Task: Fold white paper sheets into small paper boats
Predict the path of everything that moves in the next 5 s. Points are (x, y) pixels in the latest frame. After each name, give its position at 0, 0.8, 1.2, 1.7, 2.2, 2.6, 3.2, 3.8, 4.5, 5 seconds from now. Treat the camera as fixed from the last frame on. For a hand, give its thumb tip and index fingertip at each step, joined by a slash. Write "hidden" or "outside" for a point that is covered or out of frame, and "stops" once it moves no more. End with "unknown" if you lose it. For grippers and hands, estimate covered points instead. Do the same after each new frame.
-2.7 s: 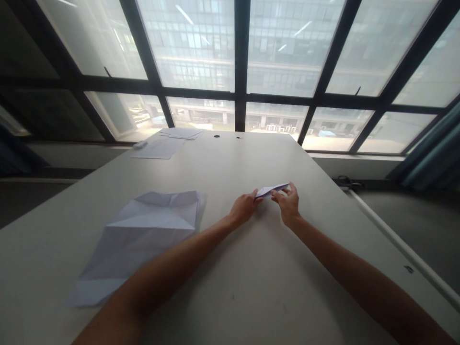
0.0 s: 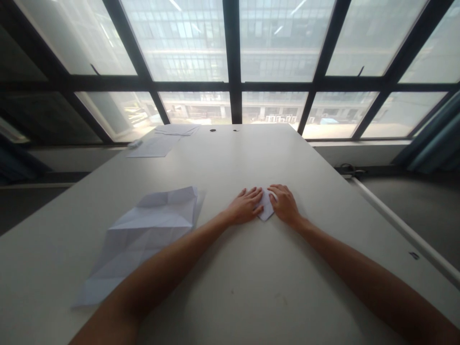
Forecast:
white folded paper boat: (265, 205) (261, 205) (266, 201) (263, 201) (263, 202) (259, 202) (263, 191) (262, 195) (256, 188) (262, 197)
left hand: (263, 208)/(266, 192) (263, 221)/(266, 193) (257, 197)/(257, 201) (254, 193)/(259, 186) (258, 200)/(258, 198) (256, 201)/(258, 185) (257, 193)/(261, 191) (259, 201)/(260, 195) (248, 183)/(253, 184) (264, 194)/(258, 197)

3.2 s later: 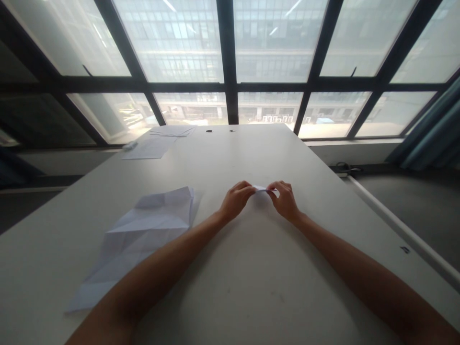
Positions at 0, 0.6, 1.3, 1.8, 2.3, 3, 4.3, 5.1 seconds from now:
white folded paper boat: (260, 191) (259, 195) (254, 188) (259, 196) (260, 187) (254, 188) (258, 194) (265, 161)
left hand: (254, 192)/(258, 190) (256, 200)/(257, 194) (245, 183)/(250, 183) (260, 193)/(255, 196) (247, 181)/(250, 184) (250, 182)/(255, 183) (253, 194)/(256, 193) (244, 184)/(244, 177)
right hand: (268, 190)/(267, 192) (261, 199)/(261, 195) (264, 191)/(259, 187) (260, 194)/(264, 197) (273, 182)/(275, 192) (269, 185)/(266, 187) (268, 187)/(270, 192) (266, 159)/(268, 161)

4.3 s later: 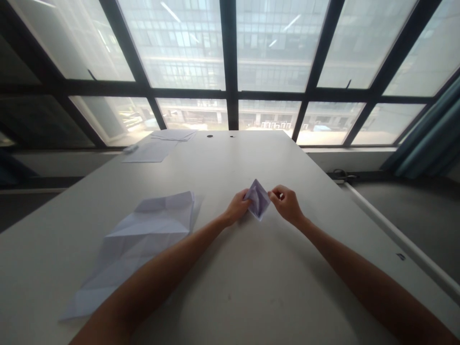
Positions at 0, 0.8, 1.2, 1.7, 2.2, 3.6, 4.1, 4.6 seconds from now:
white folded paper boat: (257, 199) (265, 167) (256, 161) (251, 164) (254, 160) stops
creased white paper sheet: (139, 244) (139, 244) (139, 244) (139, 244) (150, 254) (192, 229) (250, 221) (252, 220)
left hand: (253, 200)/(256, 198) (245, 190)/(245, 182) (247, 194)/(247, 186) (245, 186)/(250, 183) (162, 206)/(169, 202) (164, 206)/(167, 194) (202, 199)/(205, 189) (245, 187)/(249, 184)
right hand: (268, 193)/(270, 198) (266, 165)/(267, 167) (253, 159)/(257, 156) (245, 156)/(245, 160) (182, 220)/(189, 221) (224, 197)/(225, 198) (268, 199)/(270, 198) (271, 201)/(272, 202)

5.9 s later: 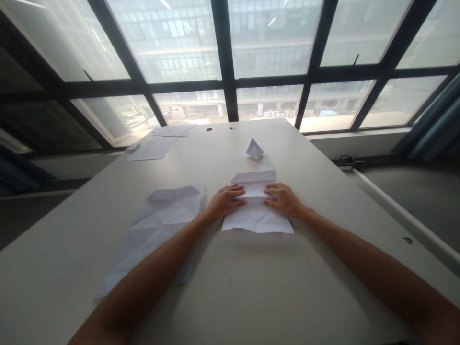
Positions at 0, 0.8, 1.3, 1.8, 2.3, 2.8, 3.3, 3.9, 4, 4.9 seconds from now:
creased white paper sheet: (255, 203) (253, 201) (255, 207) (257, 207) (257, 203) (261, 205) (260, 203) (264, 199) (263, 199) (246, 206)
left hand: (246, 203)/(247, 191) (233, 185)/(230, 176) (252, 210)/(254, 193) (249, 207)/(249, 191) (245, 201)/(247, 184) (253, 210)/(253, 193) (253, 208)/(249, 191) (247, 206)/(249, 194) (248, 207)/(250, 194) (244, 198)/(250, 184)
right hand: (265, 200)/(264, 191) (271, 186)/(273, 176) (261, 196)/(258, 183) (267, 198)/(268, 185) (270, 196)/(270, 182) (271, 195)/(272, 184) (275, 191)/(278, 186) (286, 179)/(283, 176) (292, 173)/(281, 176) (247, 214)/(249, 197)

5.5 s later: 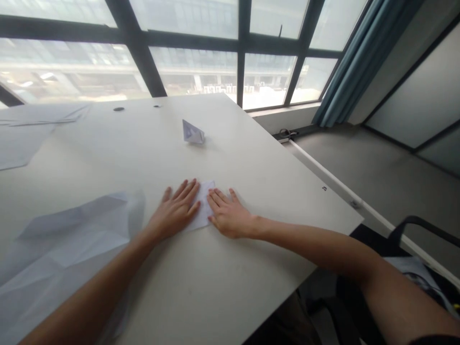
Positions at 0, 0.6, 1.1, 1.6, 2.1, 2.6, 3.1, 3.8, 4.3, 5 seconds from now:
creased white paper sheet: (202, 204) (191, 207) (196, 207) (208, 194) (207, 201) (213, 197) (205, 204) (202, 204) (207, 204) (197, 196)
left hand: (197, 202)/(199, 184) (185, 189)/(182, 172) (192, 191)/(196, 176) (196, 200)/(200, 195) (206, 210)/(206, 189) unknown
right hand: (206, 214)/(204, 194) (197, 213)/(198, 204) (197, 188)/(196, 197) (227, 179)/(224, 168) (209, 202)/(202, 186) (223, 180)/(225, 169) (211, 186)/(209, 191) (202, 214)/(199, 189) (214, 207)/(211, 192) (208, 196)/(205, 180)

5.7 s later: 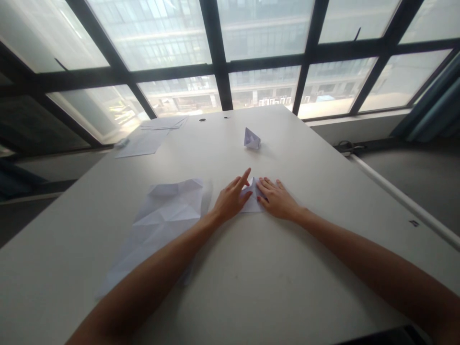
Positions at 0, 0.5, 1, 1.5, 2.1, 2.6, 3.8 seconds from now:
creased white paper sheet: (252, 198) (260, 200) (258, 201) (258, 202) (260, 198) (257, 190) (259, 191)
left hand: (249, 192)/(250, 171) (260, 209)/(262, 186) unknown

